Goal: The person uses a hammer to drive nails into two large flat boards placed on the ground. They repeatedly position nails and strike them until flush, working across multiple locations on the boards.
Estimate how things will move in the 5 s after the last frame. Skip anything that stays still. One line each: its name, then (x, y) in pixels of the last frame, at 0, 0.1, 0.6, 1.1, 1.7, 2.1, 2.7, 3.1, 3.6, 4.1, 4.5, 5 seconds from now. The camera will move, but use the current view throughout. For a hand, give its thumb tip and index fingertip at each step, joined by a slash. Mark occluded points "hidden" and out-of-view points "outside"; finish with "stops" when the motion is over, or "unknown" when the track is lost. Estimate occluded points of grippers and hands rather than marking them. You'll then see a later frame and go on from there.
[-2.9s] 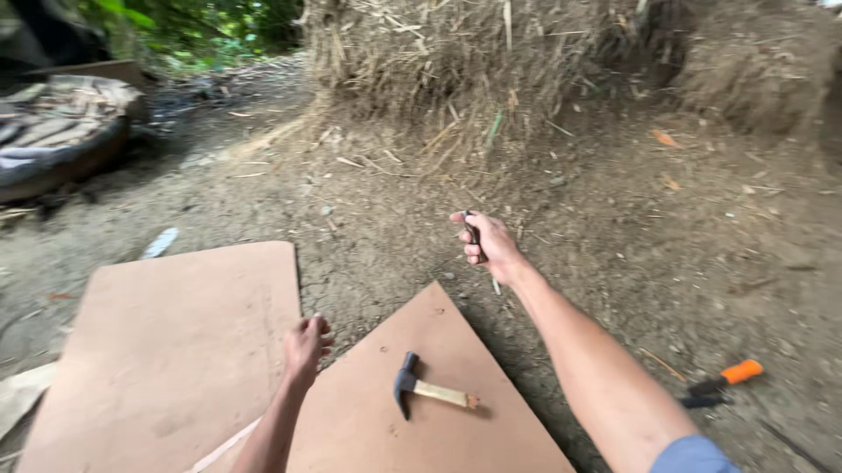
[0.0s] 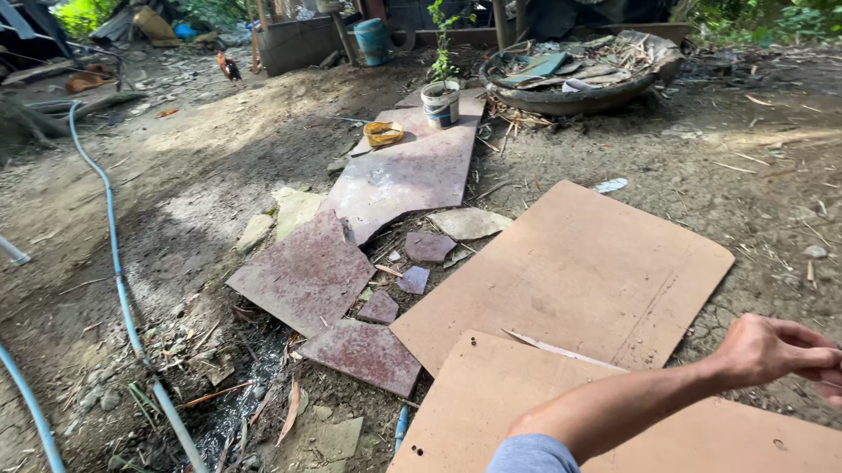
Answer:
dark metal hole punch: hidden outside outside outside (803, 358) (785, 346) (795, 344) (798, 351) (788, 361) (771, 345) (757, 341) (783, 356)
left hand: outside outside outside outside (778, 334)/(783, 332) (775, 323)/(777, 326) (769, 324)/(783, 318) (768, 324)/(783, 321) (763, 336)/(768, 322) (764, 335)/(758, 324) (751, 338)/(743, 326) (747, 332)/(744, 326)

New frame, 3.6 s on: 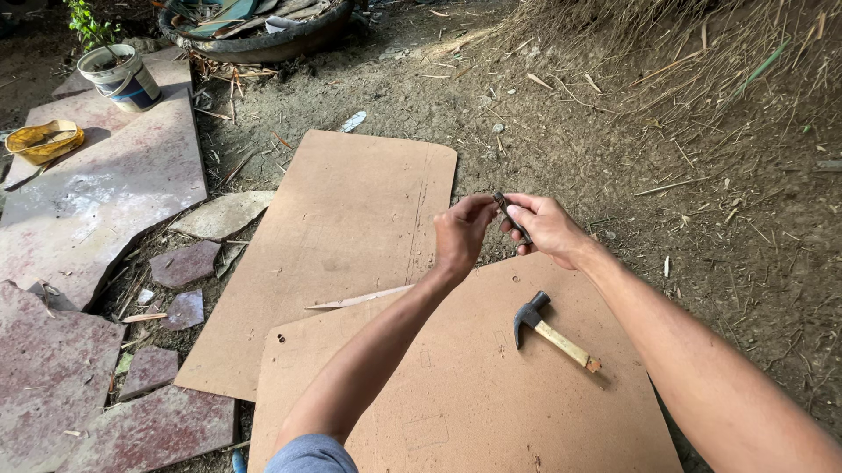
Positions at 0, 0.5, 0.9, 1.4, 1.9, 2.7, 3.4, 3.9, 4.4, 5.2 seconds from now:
dark metal hole punch: (512, 219) (499, 213) (491, 215) (508, 217) (501, 214) (493, 226) (491, 226) (498, 219) (482, 217) (482, 213)
left hand: (493, 209)/(492, 197) (493, 208)/(487, 201) (486, 215)/(479, 208) (484, 211)/(481, 207) (483, 209)/(484, 194) (478, 218)/(485, 203) (480, 228)/(483, 222) (480, 222)/(480, 210) (474, 215)/(475, 205) (475, 214)/(474, 208)
right hand: (512, 210)/(502, 198) (498, 211)/(482, 203) (492, 218)/(479, 205) (507, 212)/(496, 201) (508, 208)/(493, 203) (506, 223)/(498, 229) (494, 224)/(487, 225) (507, 221)/(498, 212) (487, 214)/(478, 210) (489, 215)/(479, 207)

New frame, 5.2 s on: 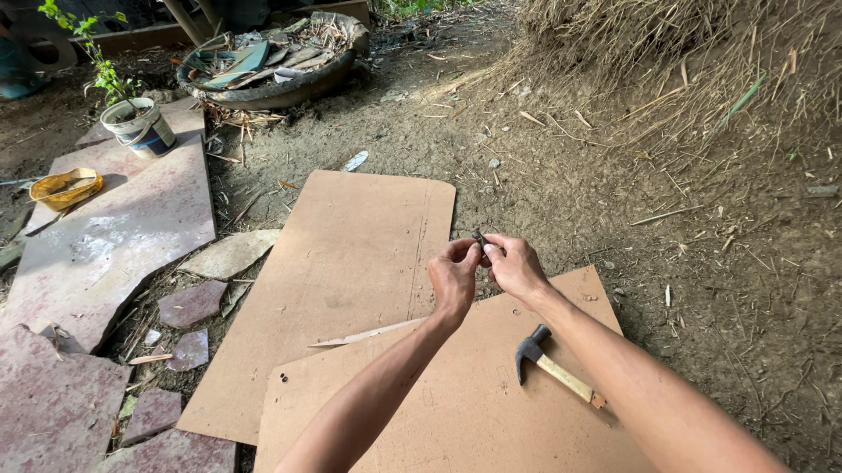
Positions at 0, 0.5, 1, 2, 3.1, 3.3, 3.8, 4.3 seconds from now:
claw hammer with wooden handle: (551, 368) (551, 368) (551, 368) (551, 368) (551, 368) (551, 368) (558, 378) (593, 236)
dark metal hole punch: (482, 246) (480, 249) (484, 240) (482, 237) (494, 314) (500, 313) (503, 308) (514, 311)
left hand: (475, 247)/(473, 241) (475, 251)/(473, 246) (472, 247)/(468, 238) (447, 244)/(443, 241) (499, 326)/(500, 319) (500, 326)/(504, 318) (508, 324)/(510, 315) (514, 321)/(516, 316)
right hand: (488, 248)/(478, 239) (486, 250)/(479, 243) (489, 245)/(482, 233) (484, 242)/(480, 232) (535, 405)/(545, 373) (537, 406)/(546, 386) (569, 413)/(570, 405) (592, 287)/(578, 290)

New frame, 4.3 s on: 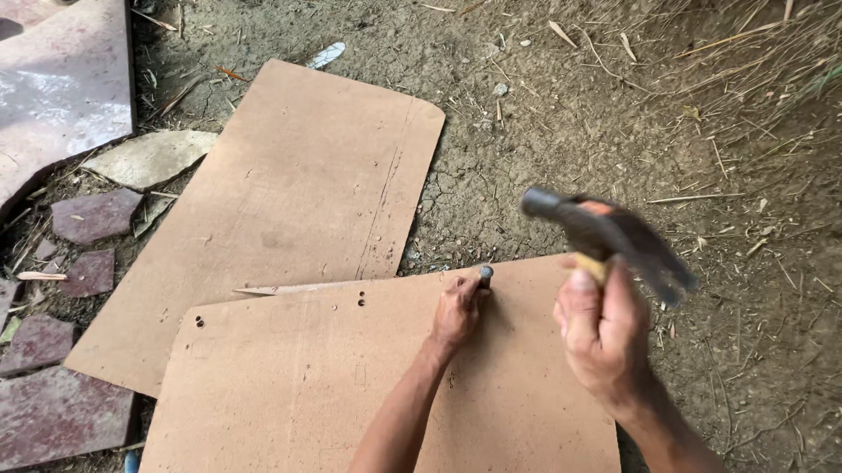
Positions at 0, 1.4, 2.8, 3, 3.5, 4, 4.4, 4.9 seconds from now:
claw hammer with wooden handle: (595, 252) (504, 272) (507, 346) (504, 348) (507, 348) (639, 392) (638, 388) (653, 392)
dark metal hole punch: (484, 276) (488, 275) (484, 267) (460, 255) (452, 257) (448, 245) (473, 263) (453, 259)
left hand: (481, 287)/(485, 281) (484, 288)/(490, 279) (487, 265)/(485, 262) (467, 254)/(469, 255) (455, 250)/(454, 247) (455, 248)/(451, 249) (478, 274)/(479, 270) (460, 260)/(465, 259)
right hand: (575, 289)/(557, 286) (519, 263)/(523, 263) (502, 351)/(528, 350) (499, 357)/(524, 362) (501, 358)/(518, 367) (590, 401)/(606, 410) (595, 405)/(607, 411) (600, 408)/(622, 422)

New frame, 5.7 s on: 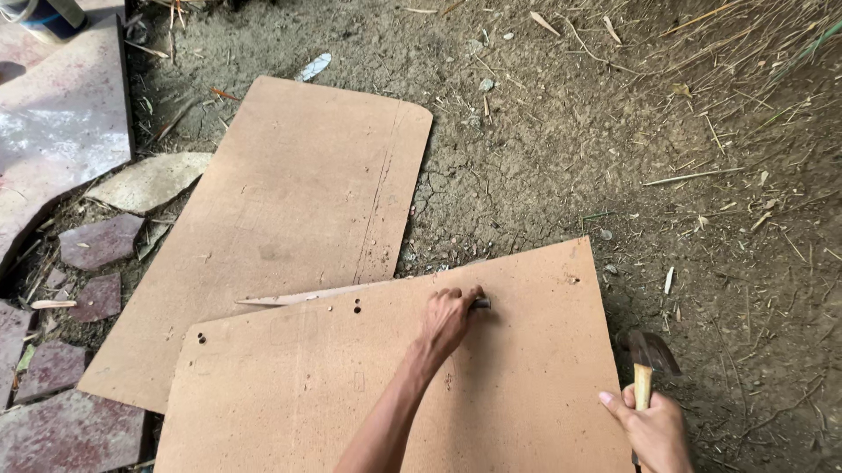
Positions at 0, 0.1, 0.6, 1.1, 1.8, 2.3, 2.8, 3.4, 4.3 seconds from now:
claw hammer with wooden handle: (643, 376) (642, 374) (629, 373) (636, 360) (539, 233) (567, 215) (653, 110) (729, 161) (508, 333)
dark metal hole punch: (479, 304) (478, 301) (473, 268) (480, 273) (492, 273) (491, 274) (491, 273) (492, 277) (480, 273)
left hand: (475, 299)/(476, 289) (472, 298)/(475, 290) (471, 278)/(475, 263) (480, 283)/(486, 272) (488, 285)/(492, 273) (489, 283)/(490, 275) (489, 283)/(491, 272) (489, 287)/(491, 275) (481, 282)/(483, 274)
right hand: (605, 398)/(623, 409) (604, 398)/(622, 411) (599, 396)/(610, 404) (618, 370)/(633, 391) (536, 257)/(529, 272) (555, 253)/(551, 269) (622, 204)/(589, 234) (701, 183)/(646, 214) (497, 361)/(530, 355)

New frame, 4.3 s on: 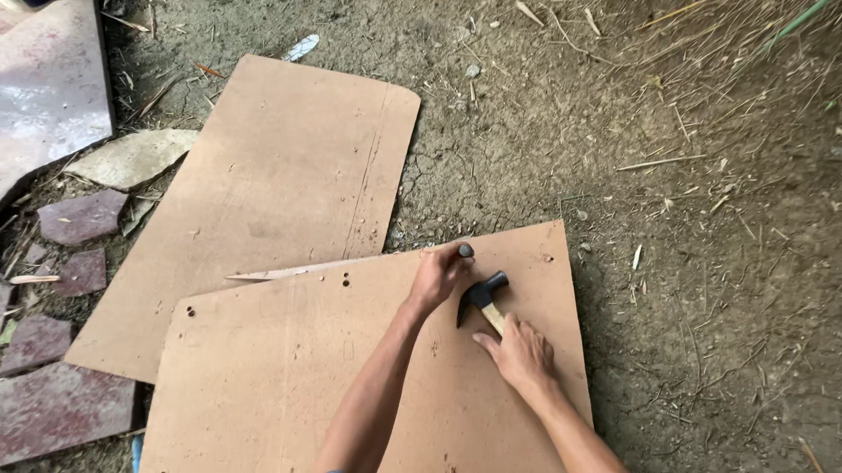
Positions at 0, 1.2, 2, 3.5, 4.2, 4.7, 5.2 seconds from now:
claw hammer with wooden handle: (489, 310) (479, 307) (479, 304) (480, 305) (483, 300) (492, 292) (482, 300)
dark metal hole punch: (464, 254) (424, 245) (435, 230) (440, 235) (434, 276) (421, 399) (365, 442)
left hand: (465, 262)/(467, 254) (434, 261)/(423, 252) (440, 232)/(438, 233) (459, 265)/(440, 247) (430, 288)/(429, 278) (412, 394)/(433, 395) outside
right hand: (479, 336)/(510, 331) (470, 334)/(496, 331) (477, 325)/(492, 326) (481, 323)/(496, 322) (482, 320)/(500, 317) (490, 315)/(510, 316) (484, 319)/(500, 321)

